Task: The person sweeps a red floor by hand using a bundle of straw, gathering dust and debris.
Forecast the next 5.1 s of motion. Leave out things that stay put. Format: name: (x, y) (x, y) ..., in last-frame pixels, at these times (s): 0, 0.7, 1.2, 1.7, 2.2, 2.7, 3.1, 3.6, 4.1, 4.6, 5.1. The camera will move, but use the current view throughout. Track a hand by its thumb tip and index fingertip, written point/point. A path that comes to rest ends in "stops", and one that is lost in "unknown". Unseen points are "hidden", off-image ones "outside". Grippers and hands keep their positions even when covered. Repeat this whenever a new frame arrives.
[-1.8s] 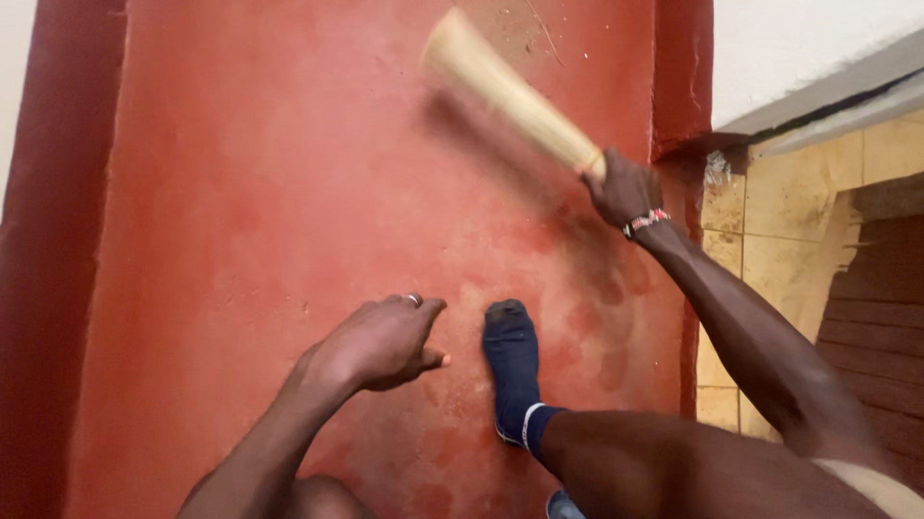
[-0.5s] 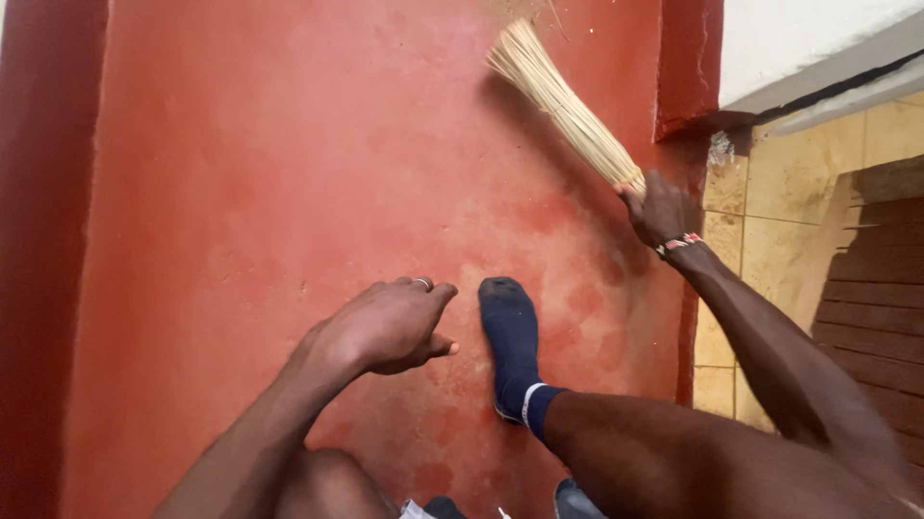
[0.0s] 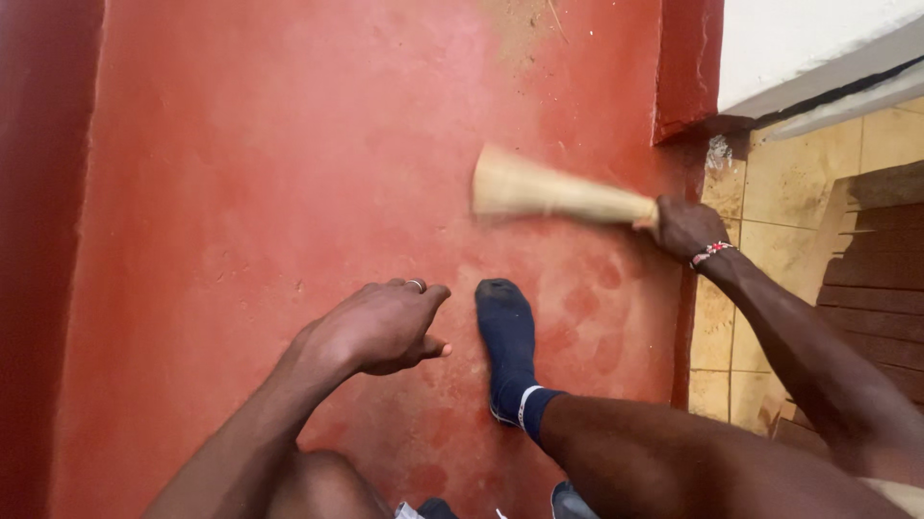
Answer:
straw hand broom: (570, 198) (659, 67) (584, 102) (610, 105) (593, 49) (616, 58) (587, 63) (617, 107) (586, 172) (589, 180) (543, 175)
left hand: (445, 352)/(429, 307) (456, 348)/(441, 296) (473, 336)/(456, 274) (471, 339)/(456, 275) (466, 341)/(446, 293) (461, 347)/(442, 302) (451, 342)/(434, 296) (469, 340)/(449, 291) (469, 352)/(454, 289) (465, 350)/(443, 295) (470, 352)/(447, 294)
right hand: (635, 223)/(664, 210) (636, 154)/(644, 161) (546, 176)/(542, 180) (584, 147)/(581, 157) (590, 99)/(579, 107) (614, 101)/(609, 109) (592, 111)/(587, 122) (580, 178)/(579, 183) (532, 234)/(536, 232) (530, 221)/(525, 223) (500, 241)/(491, 243)

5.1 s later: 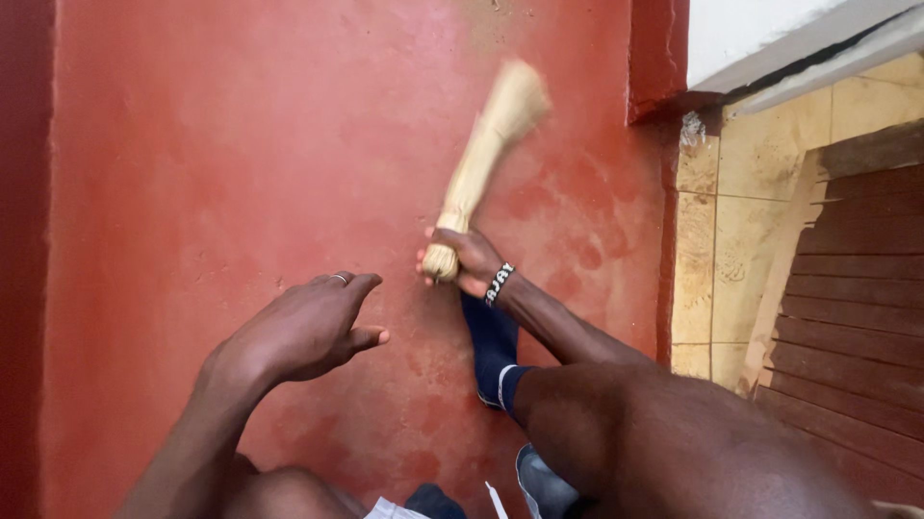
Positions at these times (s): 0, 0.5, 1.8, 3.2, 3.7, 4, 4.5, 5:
straw hand broom: (479, 164) (469, 131) (497, 94) (542, 25) (561, 12) (566, 3) outside outside
left hand: (384, 336)/(369, 281) (384, 332)/(366, 277) (379, 335)/(365, 280) (366, 328)/(352, 271) (357, 331)/(343, 282) (355, 328)/(340, 279) (356, 322)/(343, 270) (346, 323)/(330, 270)
right hand: (438, 230)/(431, 233) (450, 224)/(450, 224) (512, 173)/(511, 151) (546, 67)/(542, 65) (562, 53)/(564, 38) (570, 49)/(577, 34) (573, 18)/(580, 23) (592, 7)/(591, 9)

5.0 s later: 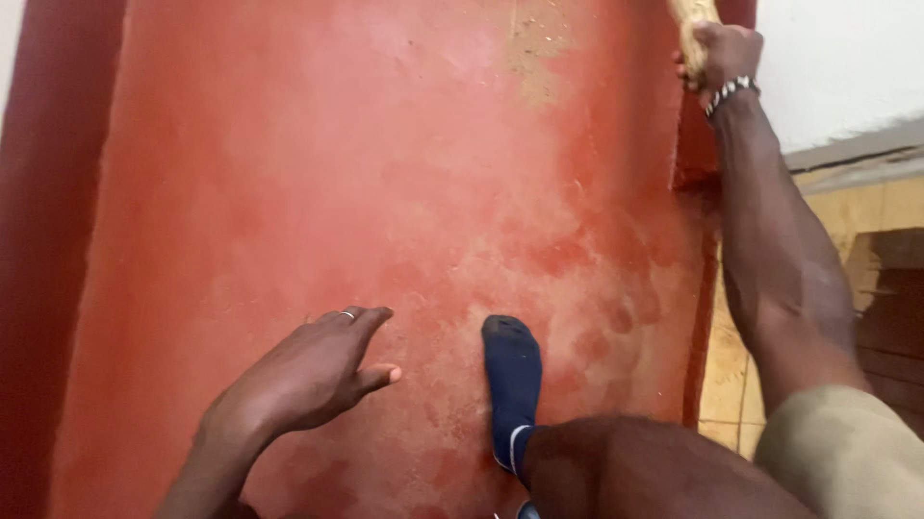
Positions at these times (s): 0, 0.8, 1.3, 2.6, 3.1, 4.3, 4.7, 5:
straw hand broom: (693, 17) (643, 56) (653, 108) (576, 180) (573, 187) (608, 84) (595, 89) (467, 183)
left hand: (400, 371)/(387, 304) (415, 391)/(407, 324) (420, 397)/(410, 330) (410, 414)/(401, 348) (397, 414)/(387, 345) (403, 415)/(393, 349) (406, 409)/(393, 345) (412, 398)/(401, 337)
right hand: (697, 36)/(695, 37) (627, 101)/(640, 83) (619, 177)/(621, 179) (632, 221)/(663, 207) (630, 223)/(661, 210) (630, 151)/(667, 142) (619, 154)/(649, 117) (564, 199)/(564, 153)

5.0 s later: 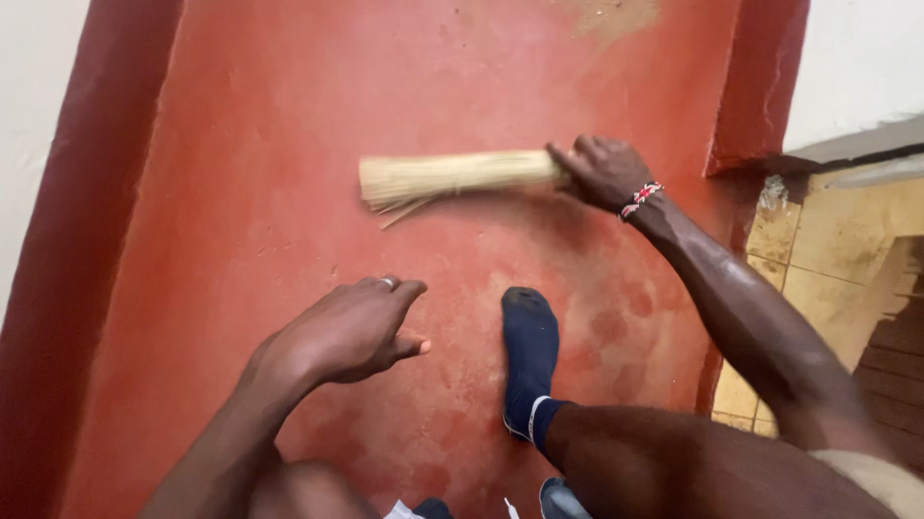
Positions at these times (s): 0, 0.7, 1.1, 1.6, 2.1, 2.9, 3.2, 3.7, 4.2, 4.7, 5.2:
straw hand broom: (469, 173) (531, 58) (533, 88) (541, 74) (545, 80) (460, 92) (369, 110) (311, 43) outside outside outside
left hand: (422, 346)/(410, 297) (423, 360)/(413, 304) (417, 363)/(404, 316) (414, 360)/(405, 301) (415, 362)/(399, 311) (419, 357)/(402, 303) (419, 342)/(402, 287) (431, 313)/(400, 274) (433, 310)/(399, 280) (431, 306)/(398, 270) (443, 302)/(407, 275)
right hand: (559, 187)/(558, 144) (551, 146)/(568, 99) (577, 171)/(580, 125) (586, 155)/(588, 108) (592, 168)/(593, 124) (517, 167)/(520, 124) (463, 163)/(459, 120) (386, 107)/(385, 62) (350, 62)/(356, 16) (371, 41)/(362, 8) (417, 24)/outside

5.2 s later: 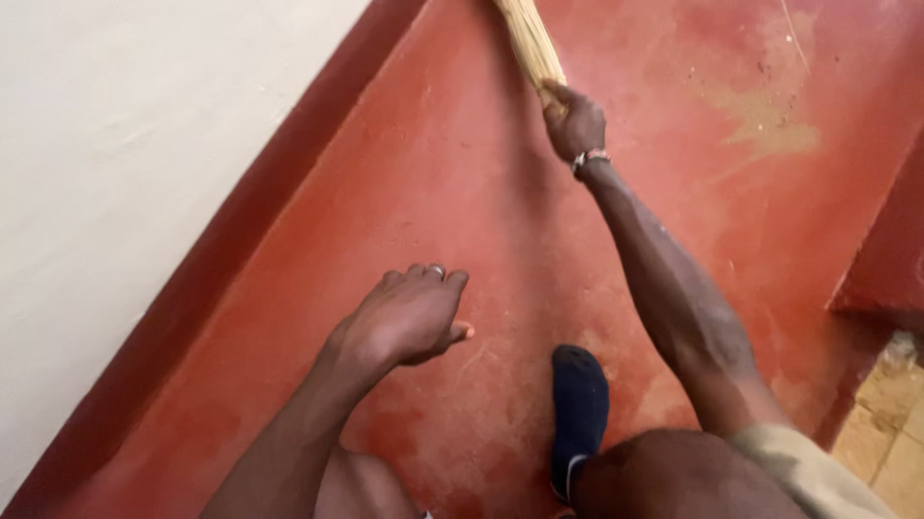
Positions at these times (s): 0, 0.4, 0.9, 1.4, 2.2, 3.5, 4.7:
straw hand broom: (533, 43) (563, 49) (550, 85) (537, 113) (584, 156) (613, 174) (588, 167)
left hand: (468, 333)/(449, 296) (464, 345)/(444, 309) (457, 350)/(442, 309) (419, 366)/(417, 320) (403, 367)/(406, 323) (404, 358)/(404, 317) (397, 359)/(403, 311)
right hand: (553, 98)/(553, 75) (579, 119)/(577, 94) (586, 161)/(580, 141) (581, 196)/(578, 177) (588, 242)/(613, 230) (637, 244)/(663, 240) (629, 242)/(655, 221)

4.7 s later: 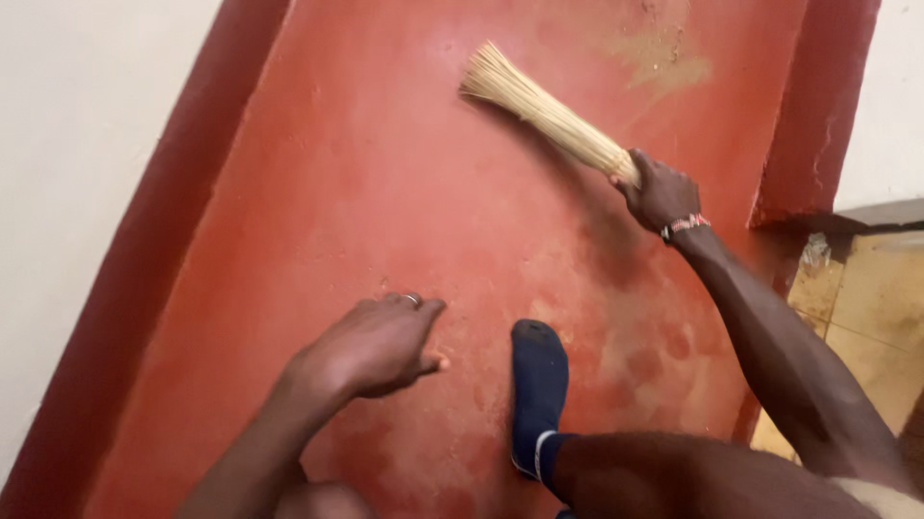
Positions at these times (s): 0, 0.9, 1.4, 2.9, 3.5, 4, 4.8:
straw hand broom: (554, 121) (532, 109) (554, 86) (527, 36) (534, 31) (490, 45) (450, 18)
left hand: (444, 365)/(431, 316) (447, 347)/(430, 313) (467, 349)/(454, 297) (496, 336)/(474, 288) (501, 343)/(486, 279) (503, 336)/(478, 294) (507, 331)/(482, 284)
right hand: (616, 182)/(635, 154) (591, 166)/(610, 144) (602, 145)/(620, 130) (550, 93)/(561, 69) (533, 109)/(546, 81) (510, 131)/(510, 103) (493, 91)/(490, 66)

